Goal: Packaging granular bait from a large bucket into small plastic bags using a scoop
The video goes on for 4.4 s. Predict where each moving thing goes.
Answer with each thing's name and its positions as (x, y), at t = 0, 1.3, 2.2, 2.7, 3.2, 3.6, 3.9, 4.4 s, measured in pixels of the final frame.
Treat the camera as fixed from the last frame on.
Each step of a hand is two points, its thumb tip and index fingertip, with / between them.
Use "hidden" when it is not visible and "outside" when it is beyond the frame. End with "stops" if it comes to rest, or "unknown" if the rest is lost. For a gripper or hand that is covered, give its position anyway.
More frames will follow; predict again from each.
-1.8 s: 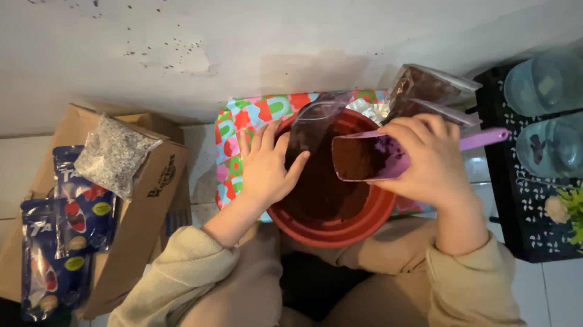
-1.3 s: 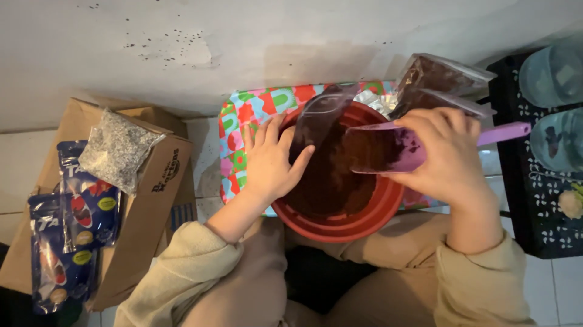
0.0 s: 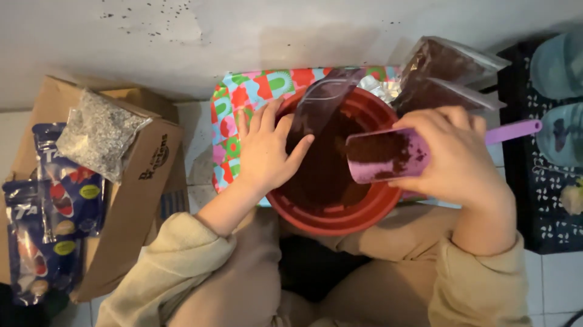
purple plastic scoop: (412, 152) (414, 148) (411, 148) (410, 149) (407, 148) (406, 146) (405, 146) (370, 162)
right hand: (390, 185)/(395, 131) (387, 182)/(398, 120) (386, 181)/(399, 123) (382, 180)/(393, 125) (382, 179)/(392, 125) (381, 178)/(393, 123) (381, 177)/(394, 123) (333, 190)/(338, 144)

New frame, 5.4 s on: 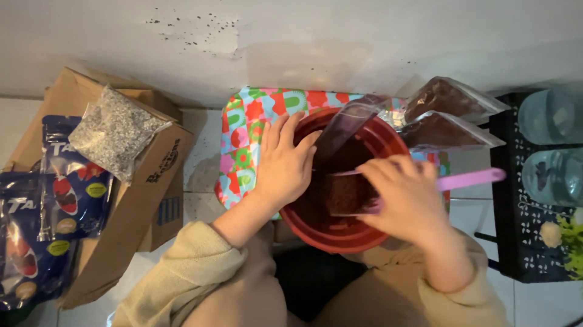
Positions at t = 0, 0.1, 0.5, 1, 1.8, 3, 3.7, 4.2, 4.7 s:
purple plastic scoop: (390, 189) (411, 184) (444, 175) (410, 159) (377, 183) (420, 180) (396, 179) (390, 178) (384, 177)
clear zip bag partly filled with brown bait: (344, 127) (345, 129) (347, 122) (326, 119) (325, 114) (335, 128) stops
left hand: (313, 149)/(317, 134) (313, 149)/(319, 134) (326, 136)/(320, 127) (297, 133)/(305, 130) (299, 127)/(310, 118) (307, 141)/(312, 131) (308, 139)/(305, 145) (310, 143)/(306, 143) (310, 143)/(308, 142)
right hand: (364, 219)/(361, 169) (385, 211)/(385, 156) (414, 194)/(406, 152) (368, 168)/(354, 149) (337, 209)/(335, 172) (378, 207)/(386, 157) (356, 208)/(351, 163) (350, 208)/(347, 163) (343, 205)/(340, 163)

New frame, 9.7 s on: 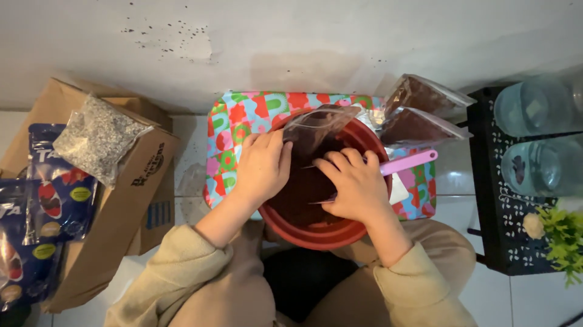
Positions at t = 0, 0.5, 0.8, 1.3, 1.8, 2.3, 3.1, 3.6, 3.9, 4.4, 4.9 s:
purple plastic scoop: (366, 174) (366, 174) (372, 182) (438, 154) (434, 148) (395, 182) (355, 185) stops
clear zip bag partly filled with brown bait: (317, 130) (316, 130) (316, 138) (317, 146) (316, 146) (324, 145) (324, 145) (322, 140) (320, 139) (321, 142) (307, 145)
left hand: (292, 144)/(287, 140) (291, 145)/(287, 133) (288, 148)/(290, 133) (289, 151)/(292, 147) (290, 151)/(293, 148) (292, 151)/(293, 147) (292, 150)/(295, 138) (303, 143)/(303, 140) (301, 144)/(300, 141) (311, 150)/(302, 142) (322, 159)/(303, 112)
right hand: (323, 205)/(318, 163) (326, 204)/(320, 165) (345, 215)/(341, 161) (389, 178)/(434, 123) (388, 174)/(425, 117) (372, 218)/(363, 160) (358, 137)/(358, 125) (343, 138)/(343, 132) (339, 137)/(341, 133) (343, 140)/(344, 135) (326, 154)/(327, 146)

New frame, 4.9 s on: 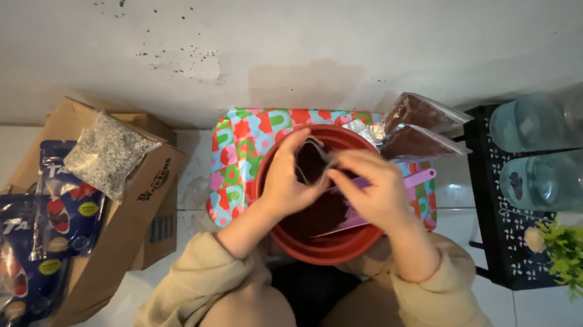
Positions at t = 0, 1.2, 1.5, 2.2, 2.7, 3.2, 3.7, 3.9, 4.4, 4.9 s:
purple plastic scoop: (361, 200) (391, 183) (362, 187) (362, 189) (359, 191) (361, 188) stops
left hand: (326, 174)/(307, 130) (313, 164)/(299, 134) (317, 164)/(301, 135) (321, 173)/(315, 143) (320, 173)/(316, 145) (320, 174)/(315, 147) stops
right hand: (331, 170)/(331, 162) (372, 210)/(363, 169) (342, 225)/(338, 175) (338, 224)/(339, 173) (338, 224)/(340, 176) (339, 223)/(338, 175) (337, 223)/(338, 176) (336, 222)/(338, 174) (336, 224)/(338, 175) (335, 222)/(337, 171)

